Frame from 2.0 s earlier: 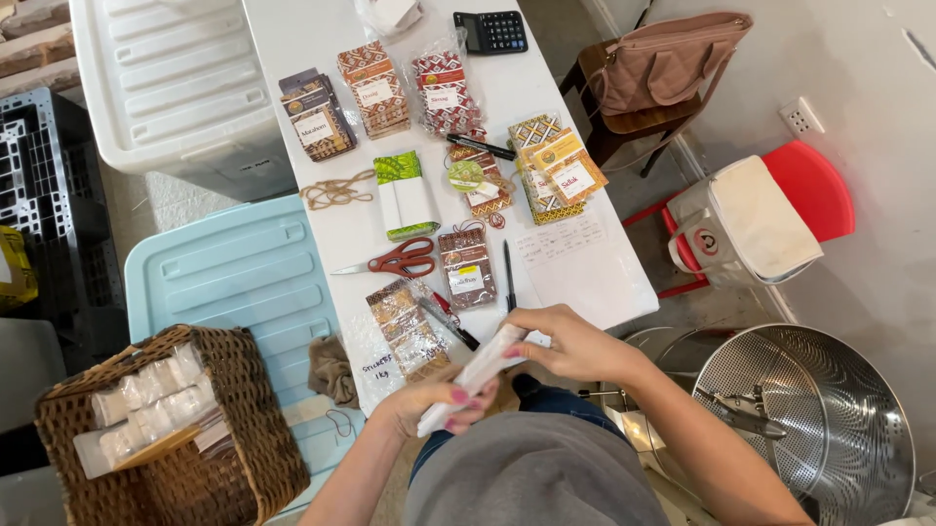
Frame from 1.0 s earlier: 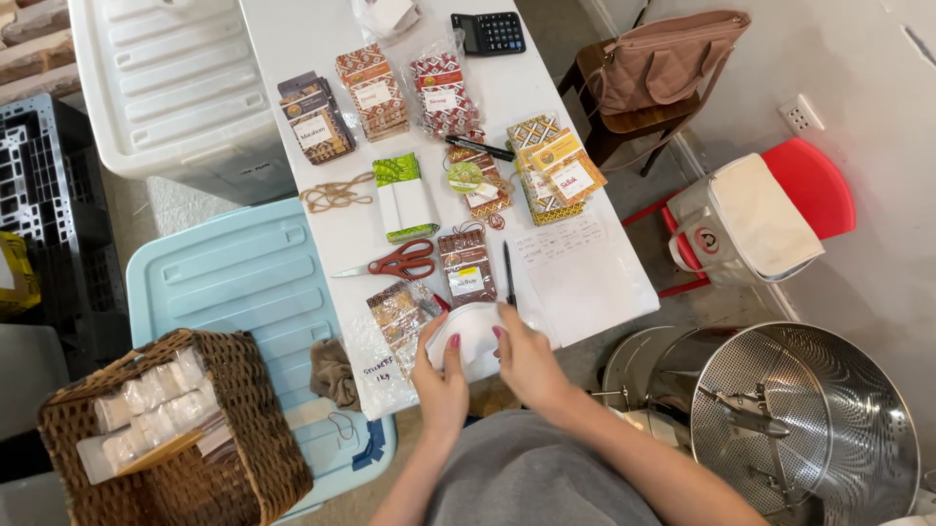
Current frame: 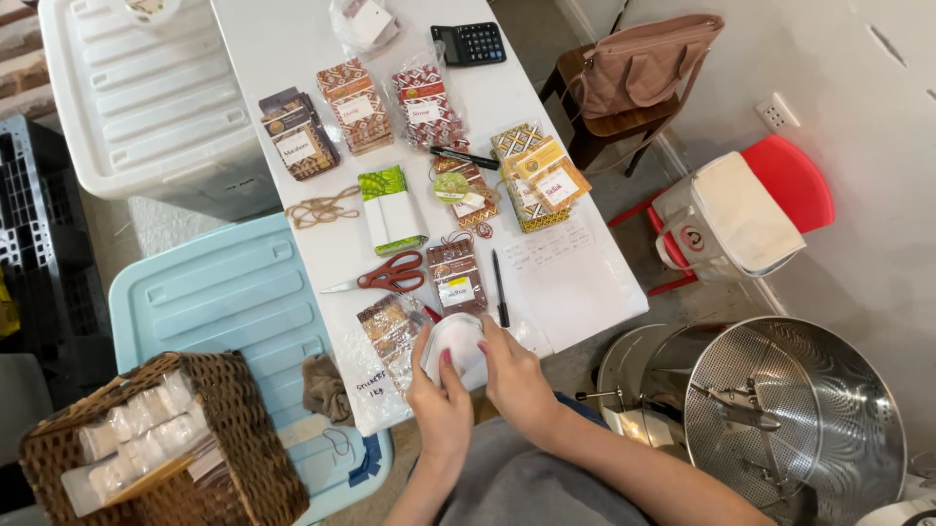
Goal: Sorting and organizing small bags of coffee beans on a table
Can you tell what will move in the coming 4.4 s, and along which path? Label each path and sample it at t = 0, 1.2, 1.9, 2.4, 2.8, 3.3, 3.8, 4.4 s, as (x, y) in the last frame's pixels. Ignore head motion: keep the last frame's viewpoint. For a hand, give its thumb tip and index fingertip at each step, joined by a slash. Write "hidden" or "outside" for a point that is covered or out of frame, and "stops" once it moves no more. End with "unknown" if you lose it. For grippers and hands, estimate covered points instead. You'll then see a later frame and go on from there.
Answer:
stack of brown patterned labels: (456, 351) (472, 369) (460, 352) (453, 350) (478, 377) (434, 361) (422, 389) (470, 392)
left hand: (443, 356)/(424, 328) (441, 358)/(440, 326) (446, 362)/(444, 330) (423, 364)/(416, 330) (324, 363)/(443, 339) (455, 369)/(441, 342) (408, 365)/(432, 363) (452, 363)/(468, 404)
right hand: (487, 350)/(483, 318) (490, 400)/(469, 336) (484, 348)/(477, 325) (475, 350)/(467, 328) (503, 353)/(487, 354) (460, 353)/(455, 344) (440, 384)/(439, 379) (481, 319)/(469, 343)

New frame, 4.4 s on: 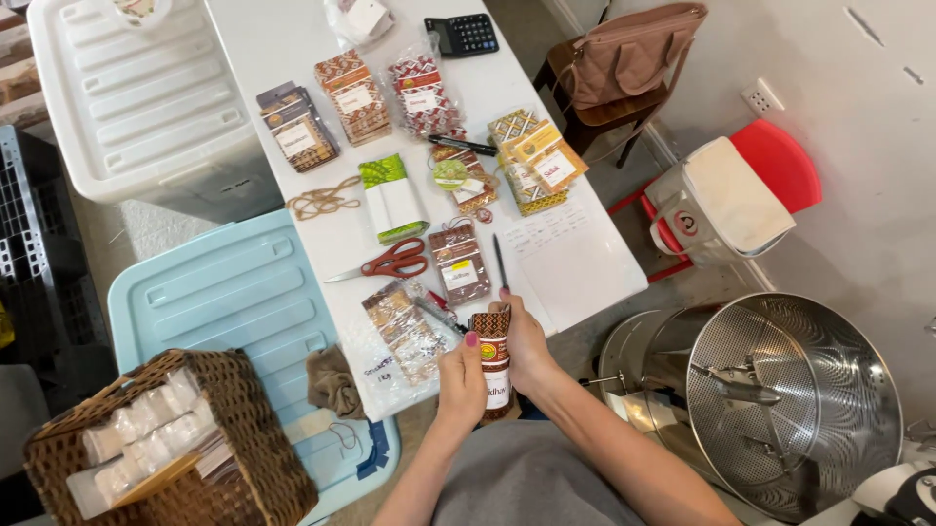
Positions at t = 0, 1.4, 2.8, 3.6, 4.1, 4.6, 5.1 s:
stack of brown patterned labels: (491, 362) (549, 355) (507, 341) (485, 333) (497, 338) (491, 354) (516, 367)
left hand: (474, 334)/(488, 375) (532, 327)/(557, 358) (506, 339)/(494, 319) (469, 323)/(489, 307) (527, 311)/(489, 319) (494, 341)/(512, 324) (507, 363)/(525, 359)
right hand: (502, 292)/(490, 315) (536, 279)/(555, 305) (505, 324)/(508, 309) (502, 371)/(497, 330) (504, 375)/(504, 337) (521, 364)/(540, 324) (517, 364)/(505, 294)

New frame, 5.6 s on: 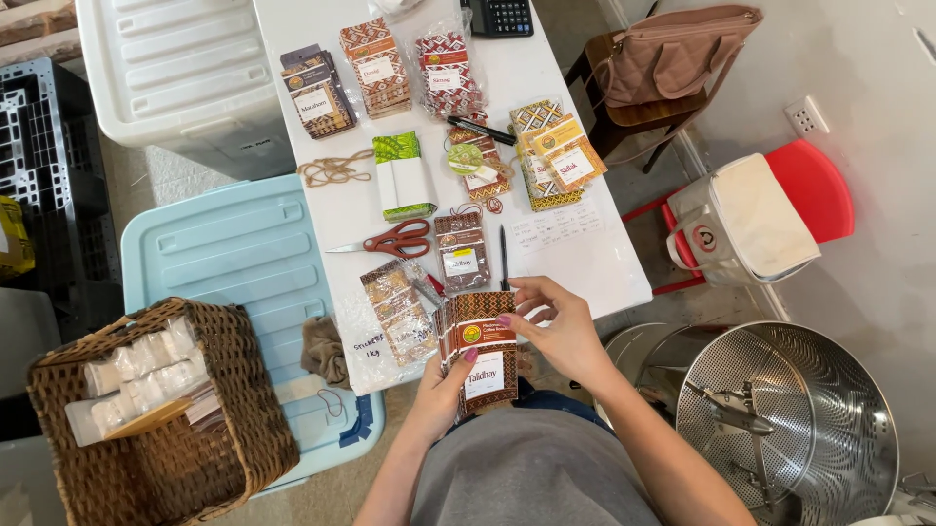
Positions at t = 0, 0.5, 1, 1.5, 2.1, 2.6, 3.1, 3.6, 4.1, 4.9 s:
stack of brown patterned labels: (481, 351) (484, 350) (480, 356) (477, 349) (456, 341) (461, 343) (419, 312) (440, 320) (450, 317) (463, 336)
stack of brown patterned labels: hidden hidden hidden hidden (527, 330) (517, 339) (545, 337) (531, 326) (494, 347) (527, 338)
left hand: (475, 352)/(487, 338) (470, 352)/(483, 340) (465, 353)/(465, 349) (471, 343)/(477, 331) (454, 332)/(451, 327) (484, 342)/(471, 324) (442, 323)/(430, 294) (451, 316)/(444, 299) (468, 335)/(470, 315) (484, 340)/(470, 317)
right hand: (502, 318)/(507, 285) (519, 299)/(517, 303) (523, 297)/(523, 302) (502, 314)/(511, 322) (524, 298)/(518, 293) (499, 316)/(500, 310) (535, 324)/(538, 314) (522, 323)/(536, 261) (487, 336)/(484, 334) (516, 310)/(512, 299)

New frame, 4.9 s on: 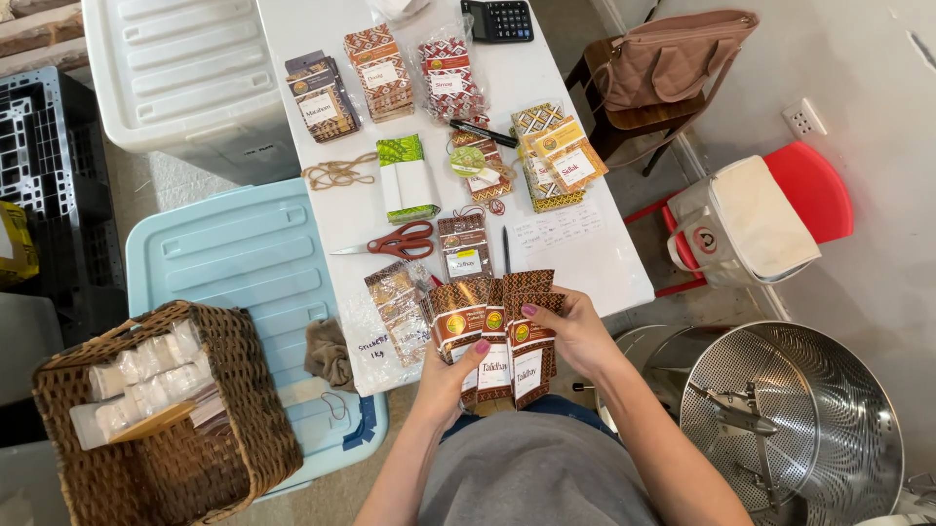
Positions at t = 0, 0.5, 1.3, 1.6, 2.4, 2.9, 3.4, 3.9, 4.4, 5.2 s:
stack of brown patterned labels: (531, 336) (528, 341) (508, 355) (514, 353) (515, 364) (518, 360) (538, 352) (519, 359) stops
left hand: (488, 339)/(474, 317) (481, 329)/(465, 317) (493, 336)/(483, 321) (500, 341)/(498, 325) (492, 332)/(483, 321) (499, 345)/(496, 332) (479, 352)/(468, 330) (485, 339)/(485, 327) (489, 346)/(486, 333) (473, 340)/(473, 330)
right hand: (520, 309)/(516, 298) (521, 323)/(525, 277) (500, 345)/(498, 346) (503, 337)/(502, 335) (507, 356)/(506, 353) (506, 344)/(504, 335) (538, 315)/(539, 309) (513, 335)/(506, 327) stops

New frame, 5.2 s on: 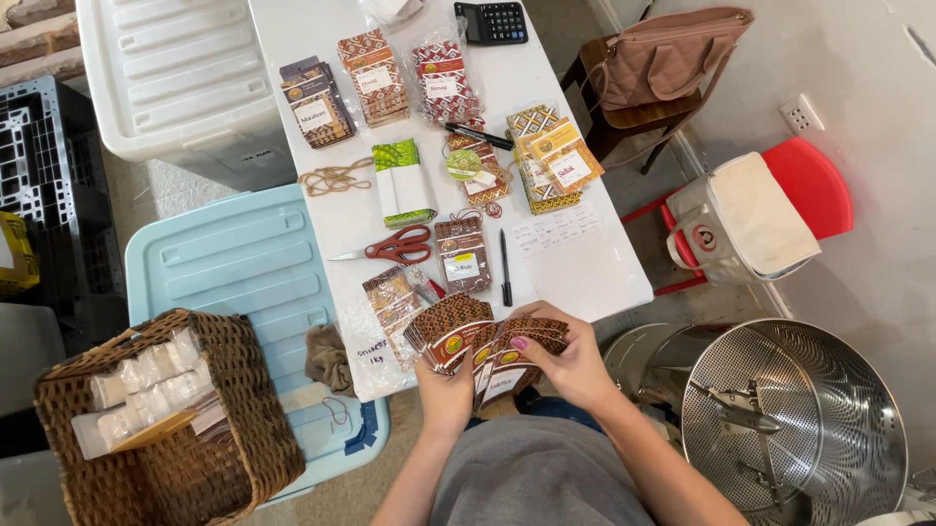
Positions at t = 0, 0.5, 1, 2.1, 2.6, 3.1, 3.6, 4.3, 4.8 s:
stack of brown patterned labels: (449, 336) (450, 341) (456, 343) (456, 346) (461, 349) (462, 346) (450, 354) (452, 369) (443, 368)
stack of brown patterned labels: (515, 357) (506, 365) (523, 350) (521, 356) (531, 351) (513, 363) (522, 359) (509, 366) (495, 367)
left hand: (472, 343)/(473, 333) (489, 343)/(483, 331) (487, 350)/(481, 333) (488, 348)/(484, 328) (475, 341)/(470, 322) (491, 346)/(494, 340) (489, 367)/(468, 334) (488, 371)/(474, 345) (479, 376)/(468, 342)
right hand: (514, 335)/(507, 330) (500, 353)/(500, 355) (519, 325)/(516, 324) (518, 331)/(526, 315) (527, 322)/(523, 310) (506, 341)/(527, 354) (520, 333)/(508, 323) (503, 332)/(511, 275) (487, 336)/(481, 290)

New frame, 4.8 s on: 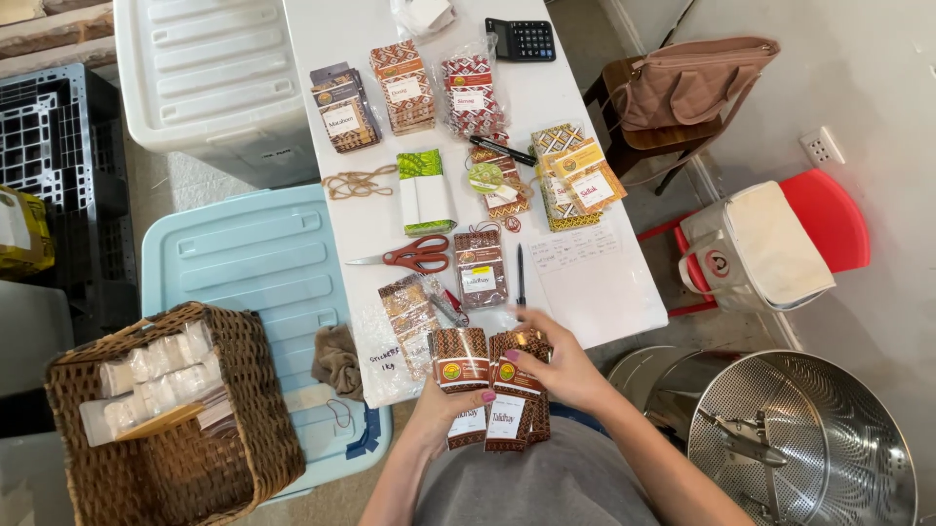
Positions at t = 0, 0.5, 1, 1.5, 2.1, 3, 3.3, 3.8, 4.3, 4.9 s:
stack of brown patterned labels: (462, 383) (452, 353) (428, 347) (425, 356) (439, 350) (475, 358) (466, 356) (466, 353) (477, 357) (481, 357)
stack of brown patterned labels: (518, 387) (504, 350) (482, 282) (472, 262) (485, 272) stops
left hand: (498, 394)/(488, 358) (486, 361)/(476, 337) (432, 345)/(449, 326) (426, 354)/(437, 333) (428, 349)/(440, 334) (465, 364)/(467, 343) (476, 362)/(475, 340) (477, 357)/(480, 338) (489, 366)/(497, 354) (489, 365)/(493, 346)
right hand: (508, 354)/(505, 308) (506, 324)/(504, 321) (486, 282)/(486, 263) (462, 285)/(470, 236) (465, 303)/(471, 283) (486, 333)/(487, 346) (492, 339)/(501, 300) (499, 353)/(497, 316) (531, 347)/(520, 355) (509, 339)/(526, 324)

